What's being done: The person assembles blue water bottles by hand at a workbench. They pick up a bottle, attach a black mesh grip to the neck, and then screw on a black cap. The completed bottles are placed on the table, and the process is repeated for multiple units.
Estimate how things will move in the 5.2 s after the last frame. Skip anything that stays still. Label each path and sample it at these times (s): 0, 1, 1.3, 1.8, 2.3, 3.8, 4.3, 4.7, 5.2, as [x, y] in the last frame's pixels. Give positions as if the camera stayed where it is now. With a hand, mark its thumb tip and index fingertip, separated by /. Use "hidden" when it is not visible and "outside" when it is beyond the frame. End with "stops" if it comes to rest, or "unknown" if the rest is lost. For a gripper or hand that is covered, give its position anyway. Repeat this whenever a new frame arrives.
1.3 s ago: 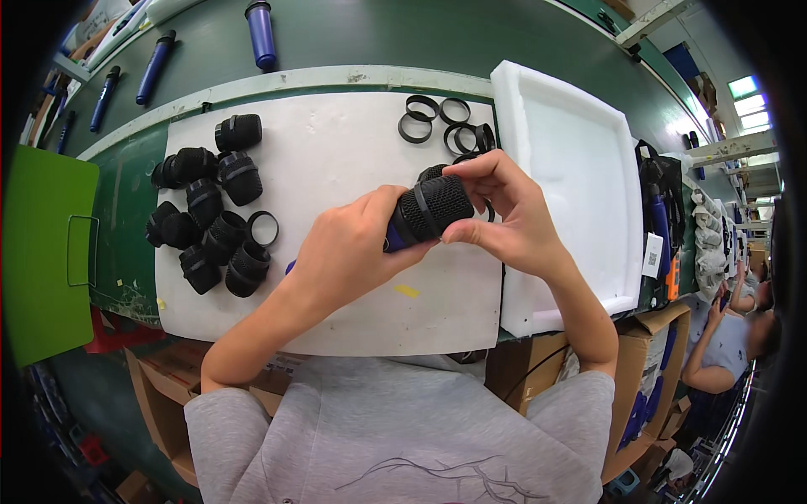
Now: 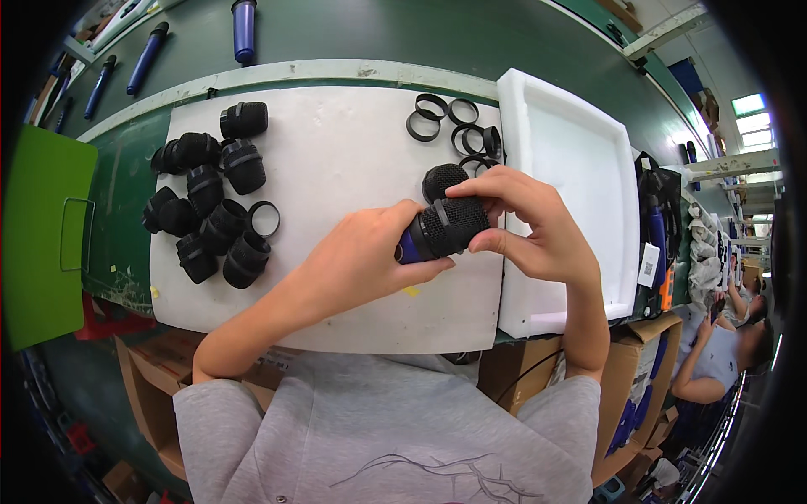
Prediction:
blue microphone body: [368, 262] [362, 257] [360, 257] [367, 263] [366, 261] [374, 289] [396, 291] [393, 299] [403, 289]
black mesh microphone head: [453, 224] [446, 220] [444, 220] [458, 225] [450, 224] [465, 252] [500, 247] [498, 242] [495, 233]
left hand: [441, 268]/[422, 225] [432, 258]/[411, 219] [428, 256]/[406, 218] [445, 271]/[425, 224] [438, 265]/[416, 222] [453, 293]/[427, 274] [451, 299]/[442, 304] [441, 311]/[431, 308] [445, 302]/[434, 298]
right hand: [469, 246]/[456, 197] [455, 239]/[449, 191] [451, 229]/[447, 196] [468, 256]/[460, 192] [454, 250]/[456, 203] [451, 234]/[450, 219] [503, 219]/[483, 217] [494, 214]/[480, 217] [490, 208]/[478, 215]

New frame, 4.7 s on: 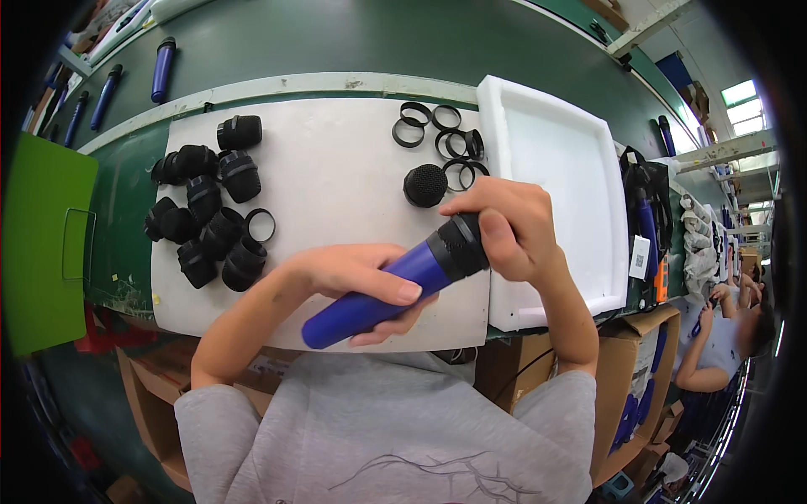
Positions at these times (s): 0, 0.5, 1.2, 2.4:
blue microphone body: [382, 295] [392, 286] [390, 273] [368, 283]
black mesh microphone head: [479, 237] [477, 228] [461, 226] [432, 232]
left hand: [427, 303]/[420, 304] [432, 296]/[423, 295] [432, 288]/[424, 266] [430, 280]/[413, 269]
right hand: [474, 210]/[462, 214] [470, 205]/[460, 212] [459, 198]/[462, 213] [434, 205]/[433, 218]

